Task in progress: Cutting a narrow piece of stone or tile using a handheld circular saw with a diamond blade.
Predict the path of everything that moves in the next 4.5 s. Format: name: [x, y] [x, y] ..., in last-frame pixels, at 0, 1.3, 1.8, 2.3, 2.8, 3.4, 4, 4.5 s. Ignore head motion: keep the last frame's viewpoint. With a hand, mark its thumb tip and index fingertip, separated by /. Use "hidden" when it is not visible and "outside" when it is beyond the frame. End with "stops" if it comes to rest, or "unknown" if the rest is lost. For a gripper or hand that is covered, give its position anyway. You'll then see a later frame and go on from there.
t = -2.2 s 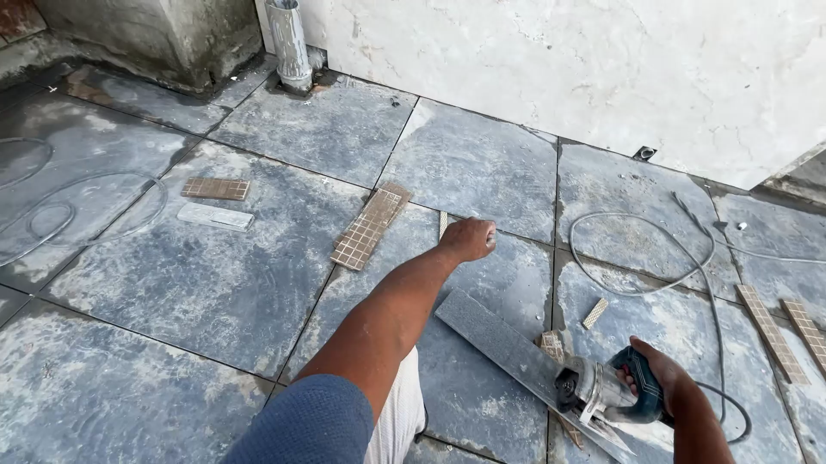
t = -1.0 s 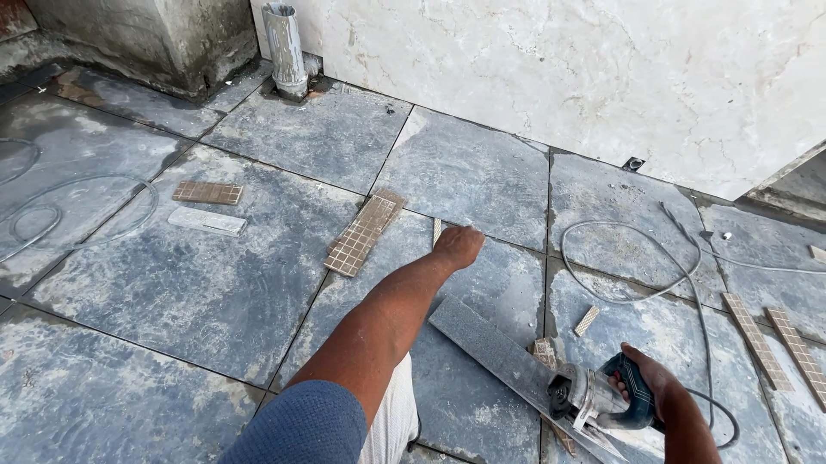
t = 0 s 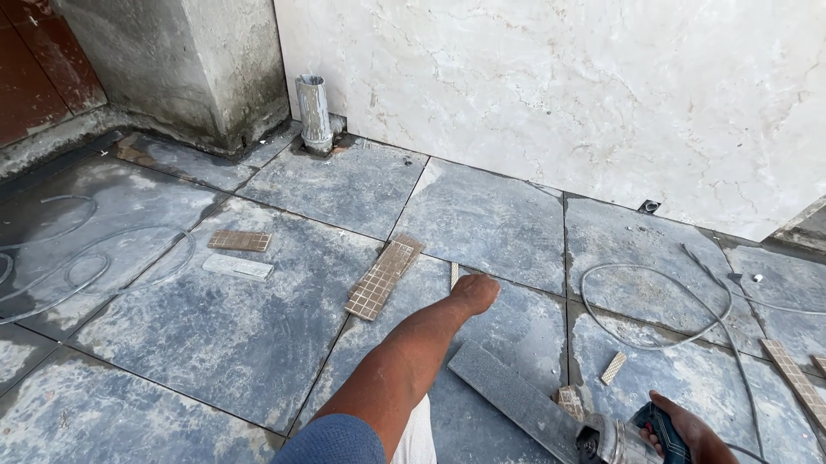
handheld circular saw: [632, 441] [625, 435] [621, 437] [619, 437] [619, 441] [618, 439] [626, 455] outside
left hand: [489, 293]/[488, 296] [487, 296]/[486, 294] [481, 297]/[485, 296] [494, 306]/[482, 300] [490, 312]/[493, 310] [490, 312]/[486, 319] [483, 327]/[480, 314] [494, 318]/[483, 310]

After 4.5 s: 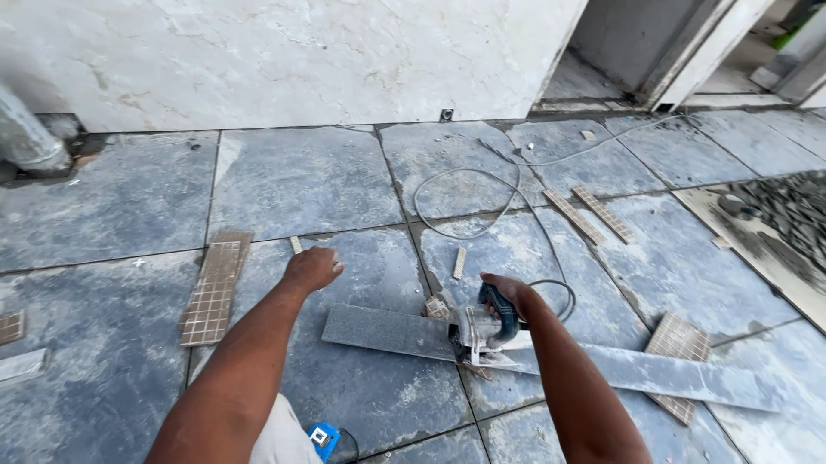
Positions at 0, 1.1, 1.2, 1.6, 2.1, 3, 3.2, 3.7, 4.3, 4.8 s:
handheld circular saw: [485, 327] [474, 341] [474, 340] [475, 339] [473, 326] [470, 318] [477, 326] [472, 344] stops
left hand: [343, 267]/[331, 264] [313, 280]/[309, 274] [315, 282]/[309, 278] [321, 286]/[311, 282] [326, 277]/[312, 271] [332, 250]/[319, 247] [329, 253]/[316, 251] [309, 263]/[303, 258] [295, 271]/[290, 265] [301, 259]/[294, 254]
right hand: [481, 274]/[484, 299] [470, 285]/[475, 309] [470, 285]/[475, 310] [472, 282]/[475, 307] [469, 273]/[473, 297] [469, 281]/[475, 307] [472, 281]/[477, 307] [471, 290]/[474, 313] stops

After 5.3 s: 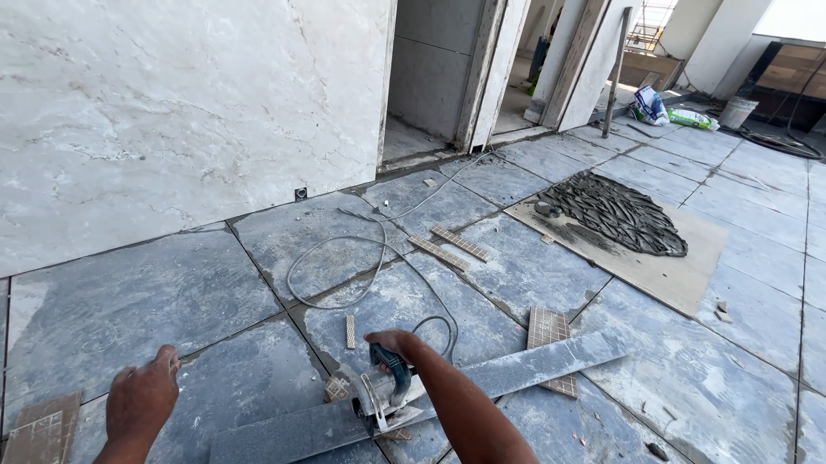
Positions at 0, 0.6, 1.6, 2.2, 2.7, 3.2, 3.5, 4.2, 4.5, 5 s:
left hand: [173, 364]/[168, 363] [195, 375]/[182, 378] [187, 385]/[173, 401] [167, 394]/[177, 385] [180, 401]/[174, 401] [192, 387]/[173, 391] [196, 378]/[182, 382] [194, 381]/[179, 380] [188, 386]/[178, 388] [177, 397]/[191, 395]

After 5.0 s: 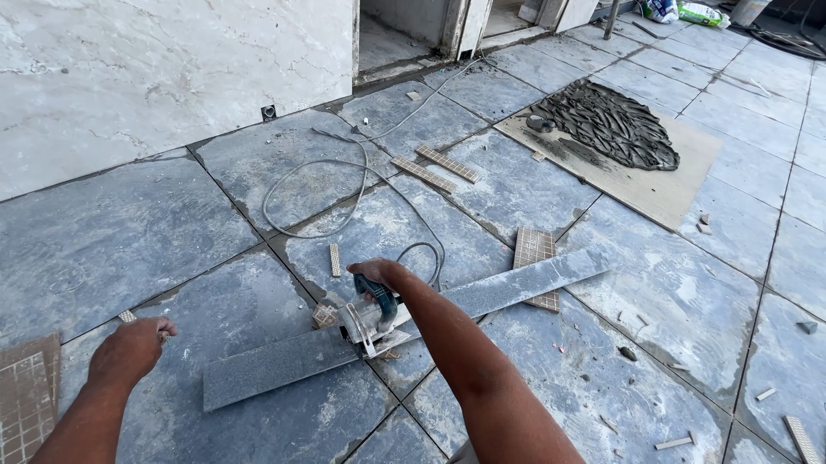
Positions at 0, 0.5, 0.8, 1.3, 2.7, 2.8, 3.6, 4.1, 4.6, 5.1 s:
left hand: [155, 339]/[170, 335] [168, 345]/[175, 343] [179, 337]/[162, 346] [173, 335]/[164, 331] [170, 331]/[169, 320] [174, 337]/[166, 338] [187, 336]/[174, 342] stops

